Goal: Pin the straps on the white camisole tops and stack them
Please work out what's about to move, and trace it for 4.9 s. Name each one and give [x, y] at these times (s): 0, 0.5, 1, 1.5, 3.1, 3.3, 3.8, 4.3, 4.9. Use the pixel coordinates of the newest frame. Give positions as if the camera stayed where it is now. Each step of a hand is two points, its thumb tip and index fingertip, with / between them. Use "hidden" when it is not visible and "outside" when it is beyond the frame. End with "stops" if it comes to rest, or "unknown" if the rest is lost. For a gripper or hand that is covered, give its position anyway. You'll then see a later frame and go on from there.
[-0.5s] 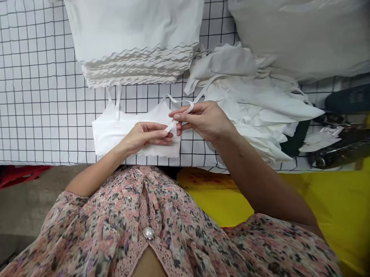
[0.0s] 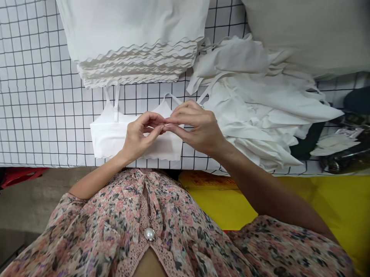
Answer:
white camisole top: [134, 136] [138, 140] [141, 141] [142, 140] [141, 142] [140, 142] [141, 140] [140, 138] [141, 134]
left hand: [166, 126]/[163, 123] [153, 128]/[150, 124] [158, 128]/[153, 131] [159, 128]/[153, 132] [156, 129]/[155, 130] [155, 129]/[155, 131] [156, 128]/[153, 127] [152, 131]/[149, 118] [115, 149]/[98, 127]
right hand: [163, 126]/[159, 125] [162, 117]/[163, 122] [153, 126]/[156, 129] [153, 128]/[156, 130] [156, 125]/[160, 131] [154, 126]/[162, 131] [162, 100]/[168, 102] unknown

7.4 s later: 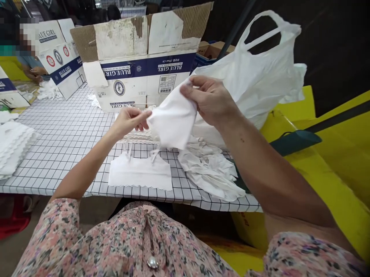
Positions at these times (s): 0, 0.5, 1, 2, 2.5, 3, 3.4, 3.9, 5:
white camisole top: [175, 119] [164, 127] [159, 127] [175, 111] [157, 106] [153, 137] [147, 170] [147, 173] [147, 175]
left hand: [157, 105]/[151, 115] [147, 95]/[141, 107] [145, 102]/[136, 112] [111, 106]/[112, 107] [113, 97]/[109, 87] [119, 136]/[119, 131] [116, 173]/[120, 175] [113, 178]/[119, 179] [122, 151]/[123, 150]
right hand: [172, 91]/[177, 97] [189, 119]/[193, 118] [178, 124]/[171, 111] unknown

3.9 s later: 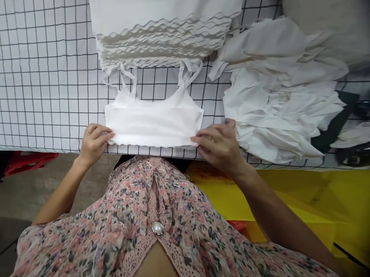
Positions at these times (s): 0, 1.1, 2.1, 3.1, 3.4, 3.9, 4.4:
white camisole top: [154, 123] [153, 126] [148, 126] [145, 130] [148, 128] stops
left hand: [106, 136]/[114, 136] [111, 88]/[113, 86] [92, 74]/[93, 76] [104, 121]/[104, 124] [114, 109]/[114, 114] [121, 113]/[126, 117] [129, 107]/[127, 112]
right hand: [199, 142]/[192, 140] [141, 85]/[135, 87] [122, 86]/[123, 92] [137, 114]/[133, 117] [104, 129]/[112, 124] [115, 106]/[123, 111] [127, 111]/[124, 109]

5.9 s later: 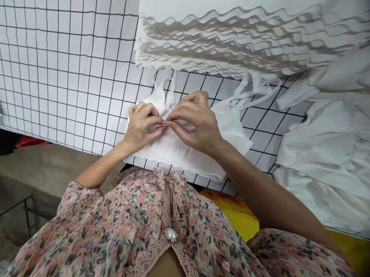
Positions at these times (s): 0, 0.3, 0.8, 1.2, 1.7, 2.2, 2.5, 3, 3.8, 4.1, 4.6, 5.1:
white camisole top: [182, 145] [183, 145] [183, 146] [183, 146] [182, 147] [184, 143] [182, 140] [177, 142] [182, 134] [183, 141] [183, 139] [178, 138]
left hand: [167, 124]/[161, 126] [168, 124]/[162, 126] [167, 125]/[161, 129] [167, 125]/[162, 129] [166, 125]/[164, 128] [162, 123]/[160, 124] [155, 119]/[151, 121] [142, 124]/[137, 118] [124, 142]/[130, 141] [133, 148]/[136, 146] [152, 142]/[148, 114] [220, 97]/[214, 99]
right hand: [161, 124]/[165, 125] [163, 126]/[168, 127] [168, 128]/[171, 129] [166, 129]/[169, 129] [167, 126]/[176, 132] [174, 109]/[180, 107] [165, 84]/[174, 84] [181, 102]/[171, 98] [221, 152]/[220, 159] [224, 157]/[227, 154] [203, 165]/[234, 147] [266, 86]/[245, 87]

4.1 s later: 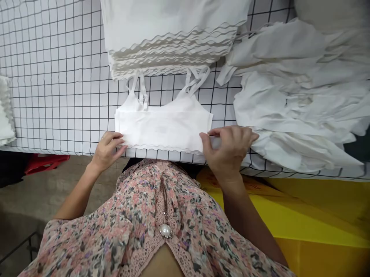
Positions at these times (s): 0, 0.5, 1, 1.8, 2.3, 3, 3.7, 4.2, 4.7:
left hand: [125, 144]/[127, 141] [142, 138]/[131, 113] [179, 90]/[176, 93] [181, 92]/[180, 94] [180, 93]/[181, 94] [179, 97]/[185, 95] [180, 95]/[184, 96] [183, 94]/[187, 94] [185, 93]/[188, 94]
right hand: [199, 134]/[203, 133] [188, 148]/[203, 124] [204, 76]/[194, 81] [184, 97]/[190, 93] [249, 56]/[245, 59] [237, 116]/[222, 117] [179, 102]/[187, 104] [179, 100]/[183, 105] [178, 103]/[185, 107]

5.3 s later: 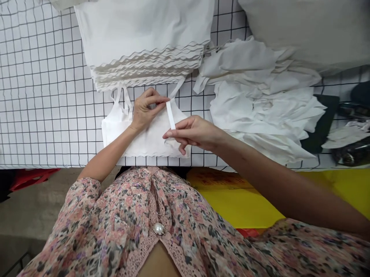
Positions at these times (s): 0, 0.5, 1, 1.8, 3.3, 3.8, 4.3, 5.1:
left hand: [167, 100]/[168, 100] [163, 99]/[165, 98] [178, 132]/[176, 133] [165, 123]/[162, 119] [168, 127]/[166, 128] [167, 127]/[165, 129] [168, 127]/[162, 131] [159, 126]/[158, 118]
right hand: [164, 137]/[168, 141] [182, 132]/[185, 136] [183, 115]/[186, 109] [176, 113]/[178, 116] [169, 124]/[170, 126] [165, 124]/[167, 126] [163, 123]/[165, 124] [172, 79]/[164, 75]

